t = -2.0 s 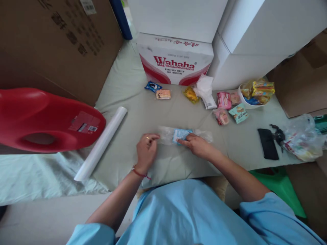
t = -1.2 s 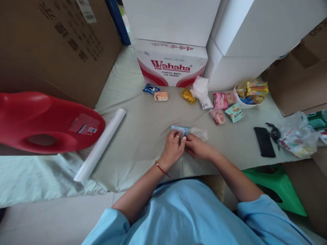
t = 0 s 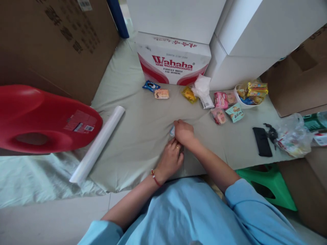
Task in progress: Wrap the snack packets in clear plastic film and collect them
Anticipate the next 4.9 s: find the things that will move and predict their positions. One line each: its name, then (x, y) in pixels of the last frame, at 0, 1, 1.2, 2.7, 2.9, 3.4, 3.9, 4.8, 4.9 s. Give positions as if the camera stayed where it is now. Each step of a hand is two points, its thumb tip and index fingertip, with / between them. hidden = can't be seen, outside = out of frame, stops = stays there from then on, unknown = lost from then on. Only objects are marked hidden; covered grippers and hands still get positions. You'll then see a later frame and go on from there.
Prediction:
light blue snack packet in clear film: (175, 132) (184, 128) (186, 142) (206, 116) stops
clear plastic film sheet: hidden hidden hidden (208, 91) (191, 125) (196, 137) (189, 139) (177, 152) (176, 151)
left hand: (181, 151)/(184, 143) (168, 148)/(171, 147) (180, 143)/(179, 140) (166, 149)/(164, 152) (174, 147)/(177, 152) (179, 141)/(178, 144) (177, 145)/(171, 148) (165, 139)/(162, 152) (165, 139)/(161, 153)
right hand: (176, 127)/(175, 126) (185, 129)/(182, 129) (190, 131)/(187, 132) (208, 84)/(207, 87) (194, 129)/(196, 130) (198, 151)/(196, 152) (199, 151)/(198, 151) (192, 149)/(193, 149) (194, 148)/(193, 147)

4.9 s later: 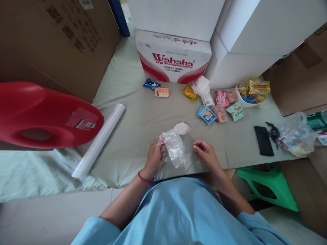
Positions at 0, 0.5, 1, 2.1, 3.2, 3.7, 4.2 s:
clear plastic film sheet: (175, 148) (171, 151) (176, 147) (174, 147) (171, 132) (173, 133) (176, 129)
small wad of plastic film: (181, 128) (201, 101) (216, 98) stops
left hand: (164, 136)/(161, 150) (160, 141)/(163, 156) unknown
right hand: (193, 145)/(193, 145) (200, 115)/(200, 108) (187, 143)/(186, 140) (202, 141)/(202, 140) (185, 126)/(189, 129) (191, 122)/(195, 126) (196, 117)/(199, 118)

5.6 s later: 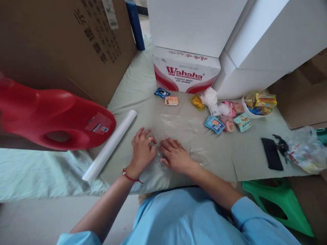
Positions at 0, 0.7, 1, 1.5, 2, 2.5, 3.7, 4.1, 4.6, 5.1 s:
orange snack packet: (172, 101) (172, 101) (172, 101) (171, 102) (159, 91) (179, 141) (173, 140) (173, 137) (174, 141) (177, 140)
dark blue cookie packet: (162, 93) (162, 93) (162, 93) (162, 93) (157, 96) (181, 150) hidden (169, 144) (172, 147) (177, 147)
left hand: (153, 147)/(158, 145) (172, 139)/(171, 128) (165, 140)/(162, 127) (165, 140)/(163, 127) unknown
right hand: (161, 159)/(159, 146) (179, 136)/(176, 127) (189, 119)/(188, 115) (169, 105)/(173, 101) (161, 98)/(163, 91) (180, 149)/(180, 145) (175, 146)/(172, 136) (175, 144)/(175, 134) (175, 148)/(173, 136) (187, 149)/(184, 139)

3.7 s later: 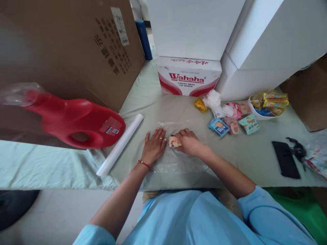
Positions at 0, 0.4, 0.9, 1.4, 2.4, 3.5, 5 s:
dark blue cookie packet: hidden (172, 145) (174, 149) (179, 149) (179, 149) (178, 148) hidden
clear plastic film sheet: (179, 151) (179, 151) (179, 151) (179, 151) (174, 139) (174, 135) (172, 141)
left hand: (165, 139)/(166, 130) (166, 140)/(166, 130) (166, 140)/(166, 130) (159, 142)/(161, 131) (155, 138)/(155, 142) (172, 149)/(181, 141) (147, 137)/(152, 135)
right hand: (177, 147)/(175, 137) (177, 146)/(177, 136) (177, 150)/(176, 138) (188, 151)/(186, 141) (194, 136)/(196, 140) (180, 143)/(173, 132) (180, 153)/(170, 144)

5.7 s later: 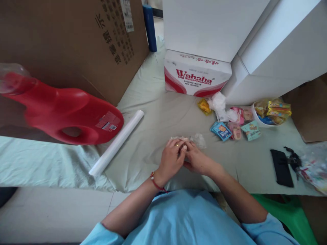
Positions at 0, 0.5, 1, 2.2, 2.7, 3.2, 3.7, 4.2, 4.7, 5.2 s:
orange snack packet: (181, 142) (179, 140) (179, 141) (183, 137) (194, 140) (207, 119) stops
dark blue cookie packet: hidden (186, 147) hidden (185, 145) (200, 144) (213, 121) stops
yellow snack packet: (204, 106) (204, 106) (204, 106) (204, 106) (204, 106) (204, 106) (204, 106) (204, 106) (202, 106) (207, 95)
clear plastic film sheet: (189, 141) (186, 142) (182, 141) (184, 140) (197, 141) (210, 120) stops
left hand: (184, 147)/(187, 144) (179, 153)/(185, 141) (180, 155)/(187, 144) (170, 153)/(169, 144) (191, 150)/(189, 145) (169, 158)/(170, 160) (138, 185)/(143, 189) (125, 196)/(133, 197) (136, 184)/(143, 187) (143, 181)/(150, 183)
right hand: (182, 162)/(174, 153) (194, 144)/(196, 142) (189, 139)/(192, 141) (187, 140)/(184, 138) (202, 135)/(197, 133) (216, 115)/(212, 113) (215, 110)/(220, 96) (223, 104)/(224, 101) (206, 106)/(207, 102) (207, 95)/(204, 90)

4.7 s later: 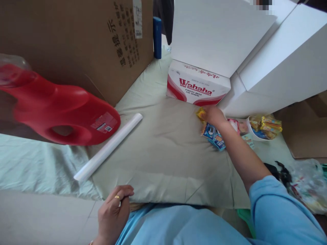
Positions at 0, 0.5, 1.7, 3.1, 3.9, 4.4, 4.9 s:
yellow snack packet: (201, 114) (207, 105) (189, 169) stops
clear plastic film sheet: hidden hidden hidden (226, 120) (206, 174) (193, 180) (201, 192)
left hand: (126, 193)/(133, 196) (134, 189)/(142, 193) (173, 171)/(174, 160) (169, 172)/(173, 171) (194, 169)/(194, 175) (192, 165)/(186, 171) (192, 166)/(186, 171)
right hand: (204, 115)/(205, 111) (207, 105)/(204, 100) (232, 126)/(232, 126) (233, 127)/(234, 129) (208, 194)/(201, 192) (209, 175)/(205, 175) (223, 196)/(204, 171)

